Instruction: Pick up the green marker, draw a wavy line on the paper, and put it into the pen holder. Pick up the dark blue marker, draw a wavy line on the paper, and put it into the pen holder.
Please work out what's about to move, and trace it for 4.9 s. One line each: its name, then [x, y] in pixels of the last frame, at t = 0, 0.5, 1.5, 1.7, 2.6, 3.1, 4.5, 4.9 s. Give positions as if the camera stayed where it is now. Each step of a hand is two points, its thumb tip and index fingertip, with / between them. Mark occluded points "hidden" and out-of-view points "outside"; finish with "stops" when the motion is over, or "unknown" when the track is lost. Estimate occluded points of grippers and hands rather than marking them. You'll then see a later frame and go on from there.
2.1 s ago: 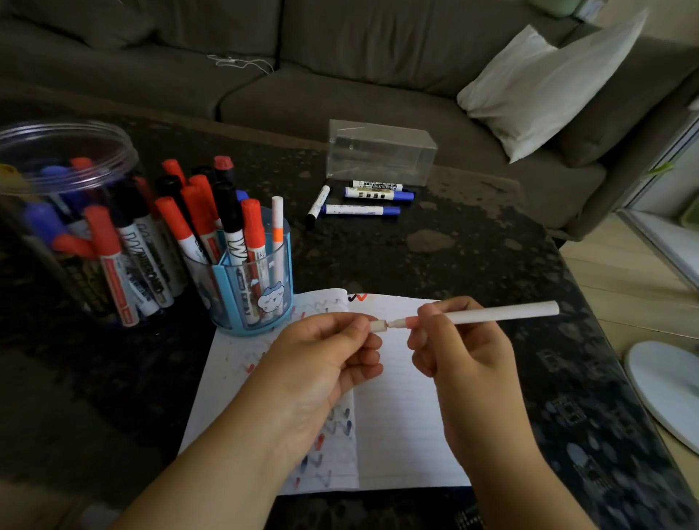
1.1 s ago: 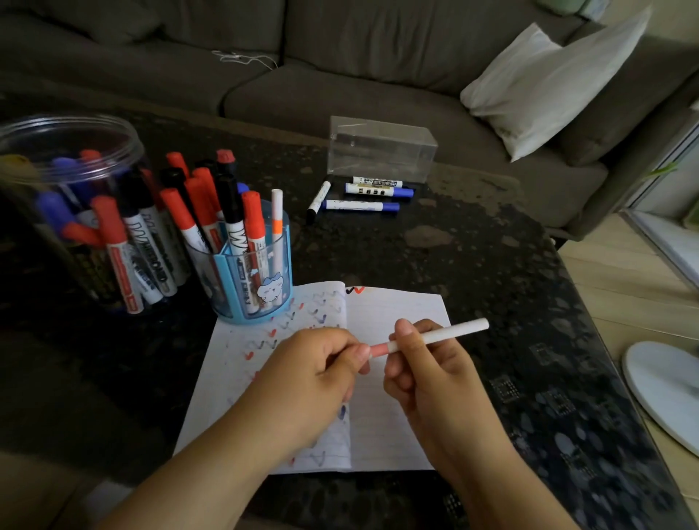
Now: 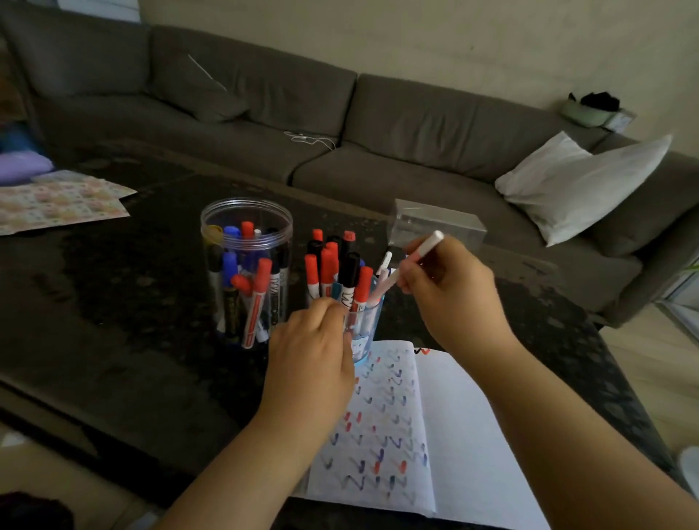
thin white marker with pink band: [405, 266] [365, 290] stops
blue whiteboard marker with blue lettering: [424, 277] [424, 277] [420, 277] [430, 278] [461, 357] [482, 358] [489, 343] [494, 344]
left hand: [349, 343]/[349, 316] [403, 378]/[402, 377] [429, 310]/[435, 297] [434, 317]/[441, 303] [445, 313]/[460, 325] [426, 306]/[439, 309] [416, 312]/[420, 322] [416, 312]/[419, 324]
right hand: [401, 262]/[402, 247] [397, 318]/[402, 258] [438, 276]/[434, 261] [440, 282]/[440, 276] [449, 319]/[435, 338] [468, 330]/[454, 328] [446, 338]/[455, 348] [453, 341]/[461, 351]

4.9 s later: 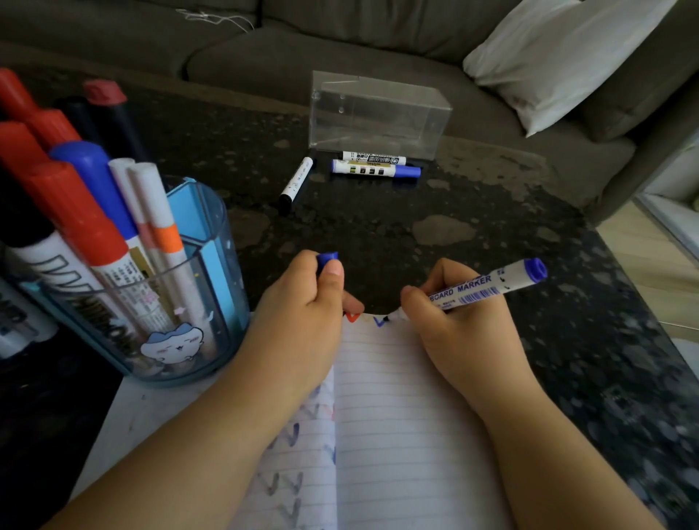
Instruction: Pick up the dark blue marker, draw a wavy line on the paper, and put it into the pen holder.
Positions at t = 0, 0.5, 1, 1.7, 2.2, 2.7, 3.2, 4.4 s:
blue whiteboard marker with blue lettering: [467, 292] [511, 283] [494, 279] [486, 280] [425, 257] [411, 276] [451, 156] [146, 227]
left hand: [330, 250]/[341, 268] [351, 246]/[359, 238] [389, 286]/[412, 276] [437, 312]/[435, 311] [378, 258]/[379, 283] [366, 259]/[375, 268] [347, 317]/[351, 291] [371, 245]/[367, 212]
right hand: [398, 290]/[412, 305] [456, 237]/[445, 268] [449, 257]/[462, 286] [443, 255]/[481, 292] [442, 250]/[410, 271] [395, 283]/[390, 251] [444, 176]/[461, 147] [441, 217]/[435, 194]

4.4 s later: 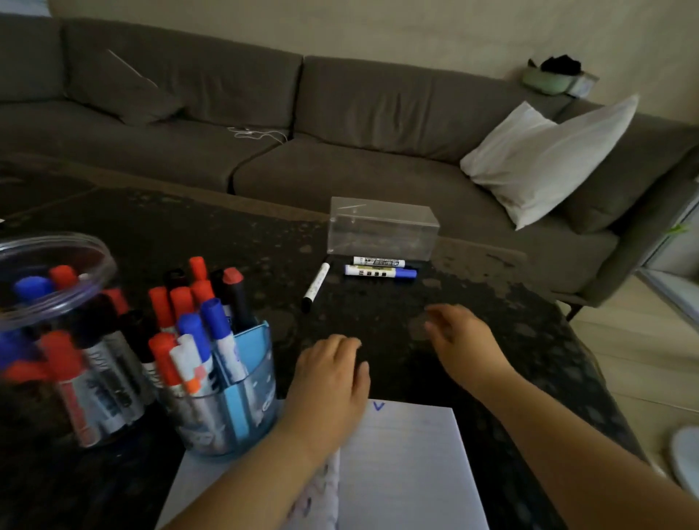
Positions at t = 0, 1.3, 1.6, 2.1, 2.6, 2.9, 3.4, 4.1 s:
blue-capped marker with gold label: [380, 272] [470, 398] outside outside outside outside outside outside
left hand: [369, 350]/[368, 322] [380, 373]/[380, 356] [426, 457]/[478, 478] outside [398, 514]/outside outside outside [367, 462]/[392, 486]
right hand: [426, 323]/[422, 303] [470, 368]/[462, 360] [473, 496]/outside outside outside/[417, 522] unknown

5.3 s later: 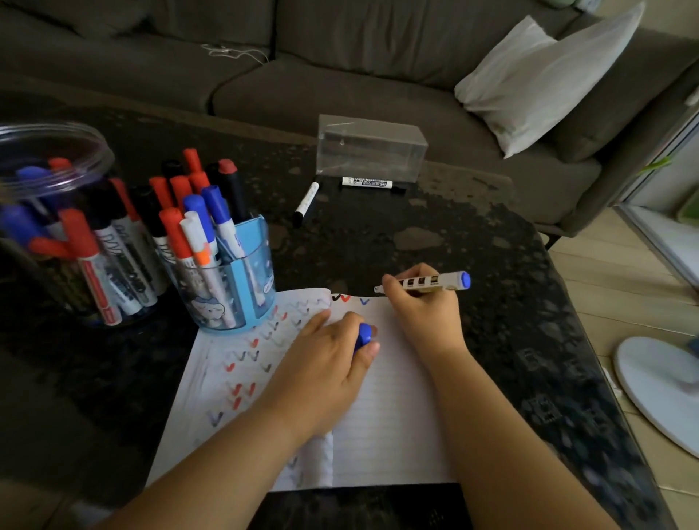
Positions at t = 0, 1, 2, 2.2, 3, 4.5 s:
blue-capped marker with gold label: [424, 283] [423, 279] [526, 333] [557, 354] [579, 415] [257, 243]
left hand: [377, 333]/[373, 320] [377, 338]/[369, 328] [356, 317]/[383, 318] [349, 378]/[384, 370] unknown
right hand: [387, 274]/[395, 282] [392, 274]/[395, 286] [502, 310]/[466, 332] [527, 345]/[526, 406] unknown

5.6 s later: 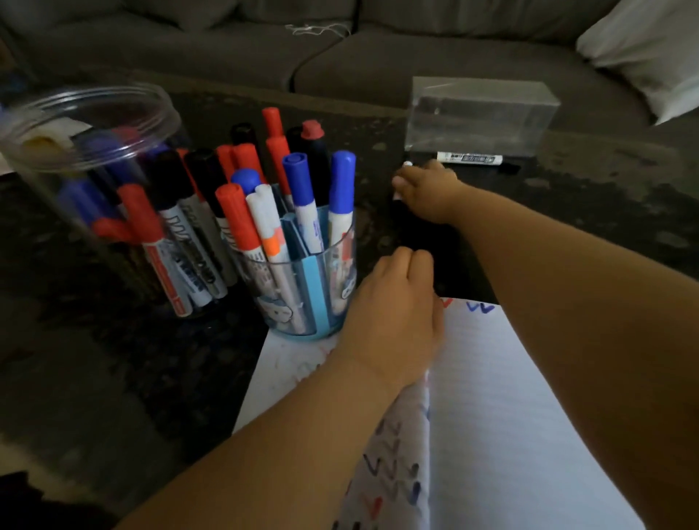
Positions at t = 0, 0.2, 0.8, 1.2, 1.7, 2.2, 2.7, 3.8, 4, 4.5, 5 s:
white marker with black cap: [402, 186] [428, 190] hidden hidden hidden outside [609, 309] [631, 311] [648, 305] hidden hidden
left hand: [436, 281]/[432, 260] [429, 286]/[425, 279] [544, 335]/[569, 363] unknown
right hand: [396, 182]/[393, 175] [429, 201]/[438, 187] [666, 460]/[589, 504] unknown

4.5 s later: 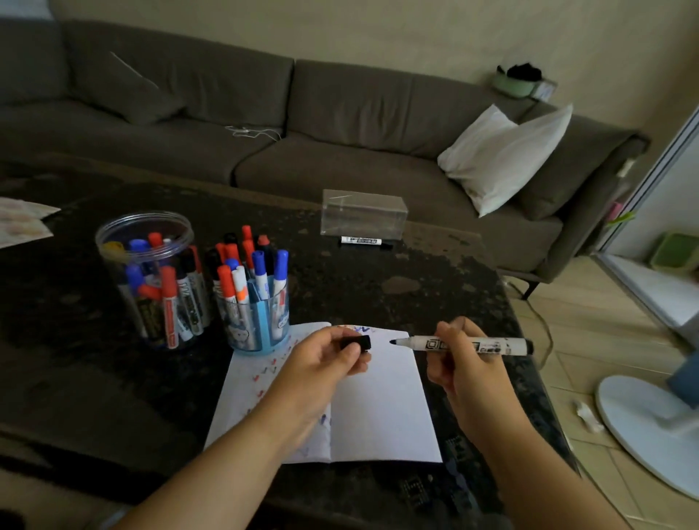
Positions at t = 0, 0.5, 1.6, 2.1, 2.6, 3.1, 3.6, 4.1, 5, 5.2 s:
white marker with black cap: [463, 345] [477, 418] outside hidden hidden hidden hidden hidden hidden hidden
white marker with black cap and bold lettering: [366, 242] [366, 242] [366, 242] [366, 242] [366, 242] [366, 242] [366, 242] [365, 246] [408, 398] [402, 471]
left hand: [360, 345]/[366, 334] [391, 434]/[414, 448] outside outside [259, 375]/[266, 340] [368, 307]/[364, 290] [354, 295]/[352, 285] [354, 296]/[352, 286] [377, 342]/[404, 354] [394, 394]/[416, 394]
right hand: [433, 325]/[440, 348] [435, 387]/[453, 430] outside outside [316, 336]/[314, 317] [416, 308]/[412, 301] [382, 262]/[386, 247] [375, 248]/[378, 241] [395, 344]/[368, 376] [388, 401]/[354, 446]

